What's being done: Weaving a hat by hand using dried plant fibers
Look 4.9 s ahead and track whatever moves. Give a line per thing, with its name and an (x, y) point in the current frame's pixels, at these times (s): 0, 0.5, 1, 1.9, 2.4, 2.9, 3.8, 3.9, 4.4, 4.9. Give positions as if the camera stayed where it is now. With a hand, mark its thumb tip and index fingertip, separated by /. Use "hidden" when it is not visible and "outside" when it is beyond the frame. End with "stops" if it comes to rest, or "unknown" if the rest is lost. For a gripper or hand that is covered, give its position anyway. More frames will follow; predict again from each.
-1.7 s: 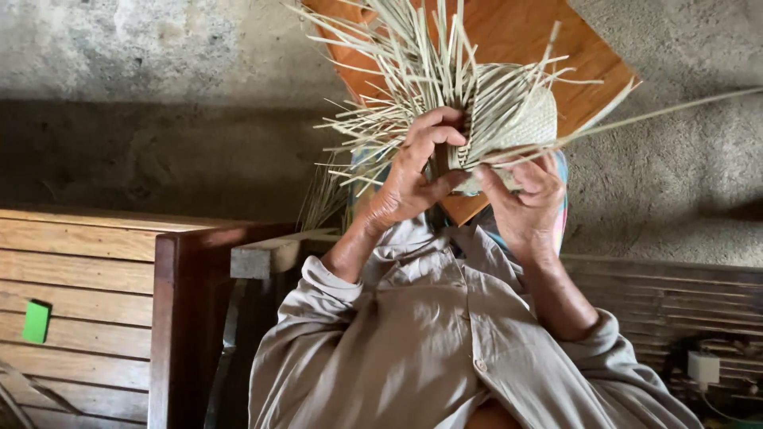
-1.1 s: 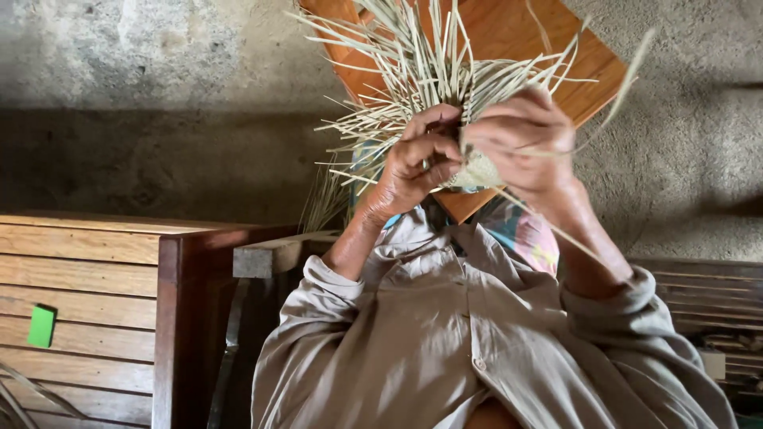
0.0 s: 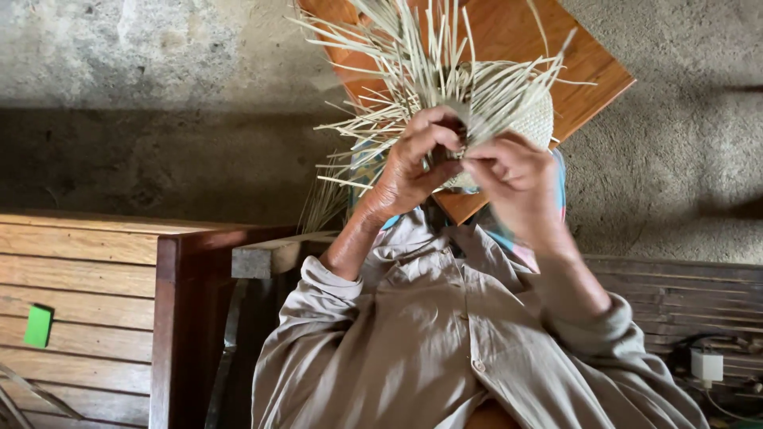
left hand: (467, 165)/(459, 148) (459, 163)/(457, 152) (455, 145)/(451, 135) (470, 157)/(461, 144) (468, 158)/(472, 154) (464, 136)/(463, 127) (478, 144)/(472, 130) (474, 147)/(475, 136) (467, 139)/(473, 138) (469, 147)/(465, 133)
right hand: (464, 164)/(463, 156) (461, 112)/(469, 124) (480, 136)/(467, 129) (474, 159)/(483, 140) (482, 163)/(481, 169) (490, 129)/(476, 124) (472, 143)/(479, 140) (482, 158)/(480, 150) (464, 100)/(473, 103) (492, 148)/(482, 139)

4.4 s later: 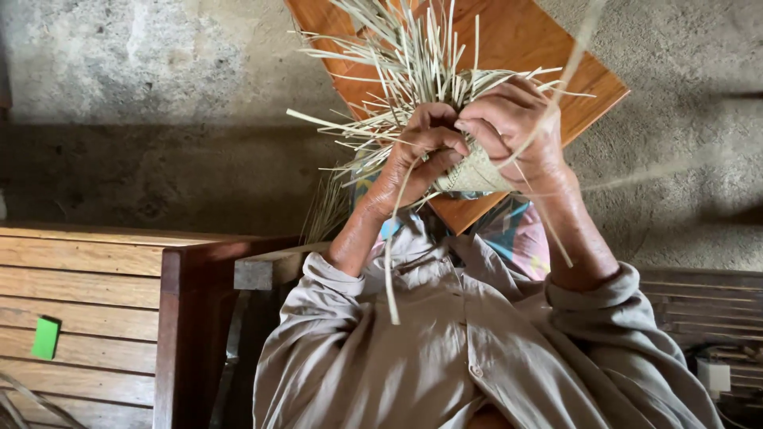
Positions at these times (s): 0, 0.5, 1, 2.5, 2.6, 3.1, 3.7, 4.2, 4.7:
left hand: (461, 152)/(467, 151) (464, 159)/(459, 146) (467, 159)/(464, 146) (471, 153)/(464, 135) (470, 156)/(465, 137) (470, 155)/(468, 132) (463, 129)/(460, 117) (474, 155)/(470, 132) (471, 154)/(474, 148)
right hand: (458, 115)/(466, 117) (486, 159)/(476, 152) (471, 166)/(468, 159) (487, 144)/(499, 123) (475, 145)/(477, 139) (469, 159)/(486, 118) (465, 165)/(462, 159) (470, 154)/(476, 158) (503, 134)/(499, 134)

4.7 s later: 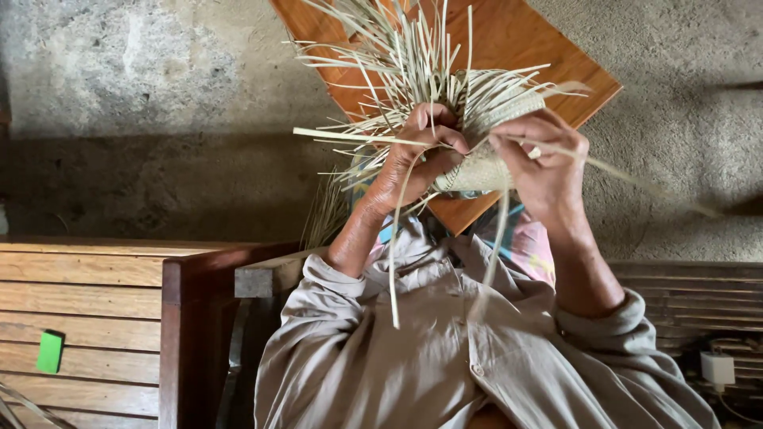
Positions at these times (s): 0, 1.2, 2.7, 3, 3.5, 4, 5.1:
left hand: (464, 157)/(467, 151) (458, 142)/(447, 123) (467, 150)/(464, 131) (465, 152)/(464, 138) (465, 151)/(469, 138) (465, 131)/(469, 117) (470, 145)/(462, 123)
right hand: (495, 137)/(492, 137) (436, 122)/(444, 131) (467, 146)/(468, 142) (492, 153)/(488, 138) (480, 143)/(476, 138) (478, 103)/(472, 106) (492, 137)/(495, 116)

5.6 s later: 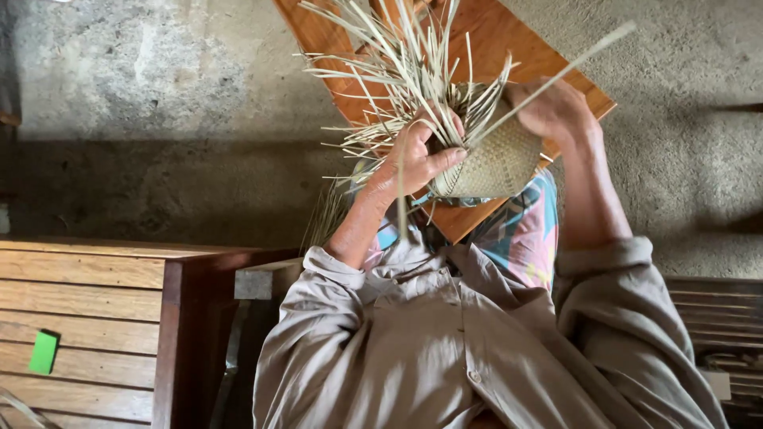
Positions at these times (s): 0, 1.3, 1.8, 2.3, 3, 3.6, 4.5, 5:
left hand: (466, 150)/(460, 136) (466, 155)/(464, 135) (463, 145)/(469, 140) (462, 134)/(460, 123) (460, 128)/(463, 119) (463, 150)/(462, 133) (462, 136)/(459, 120) (468, 151)/(469, 143)
right hand: (507, 87)/(524, 109) (465, 137)/(480, 174) (493, 133)/(492, 137) (482, 121)/(476, 115) (460, 145)/(465, 142) (471, 147)/(467, 143) (471, 143)/(469, 137) (472, 150)/(470, 154)

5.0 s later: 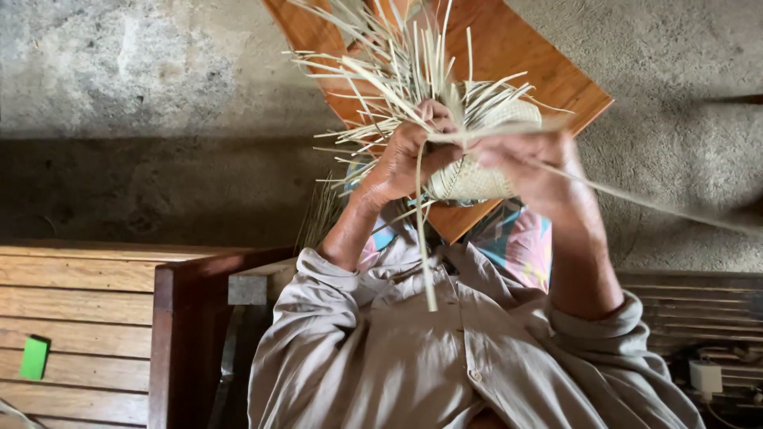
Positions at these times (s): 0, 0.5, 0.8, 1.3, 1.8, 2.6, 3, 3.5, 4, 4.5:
left hand: (467, 151)/(468, 143) (460, 136)/(458, 120) (463, 125)/(460, 117) (469, 144)/(464, 126) (465, 139)/(470, 129) (463, 137)/(465, 116) (472, 132)/(469, 112) (467, 130)/(471, 120) (466, 108)/(466, 100) (456, 156)/(451, 101)
right hand: (472, 150)/(469, 155) (490, 116)/(484, 107) (487, 123)/(494, 127) (469, 132)/(481, 133) (473, 96)/(476, 104) (505, 107)/(516, 114) (500, 119)/(502, 136) (497, 112)/(507, 122) (485, 106)/(477, 99) (564, 111)/(569, 132)

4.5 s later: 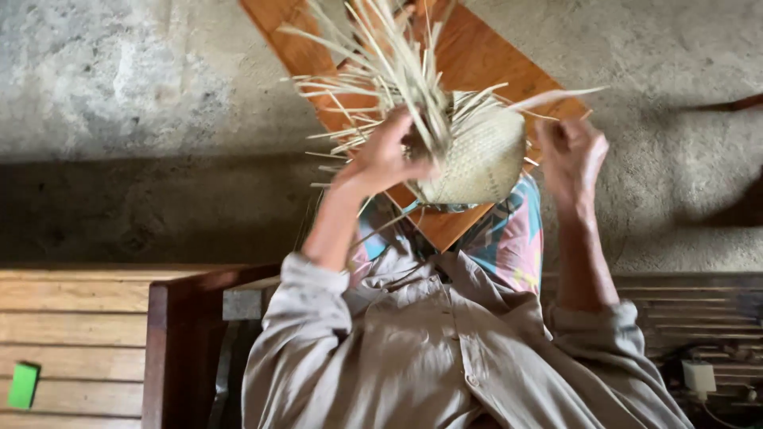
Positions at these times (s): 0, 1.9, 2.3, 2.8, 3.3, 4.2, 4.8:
partly woven straw hat with loose fibers: (457, 143) (437, 144) stops
left hand: (441, 167)/(434, 116) (415, 183)/(432, 157) (441, 178)/(420, 147) (430, 176)/(432, 166) (412, 159)/(415, 160) (429, 178)/(432, 172) (428, 160)/(423, 153)
right hand: (543, 123)/(549, 142) (470, 132)/(497, 113) (476, 162)/(459, 139) (478, 150)/(461, 140) (431, 172)/(434, 161) (446, 188)/(436, 180) (442, 166)/(437, 157)

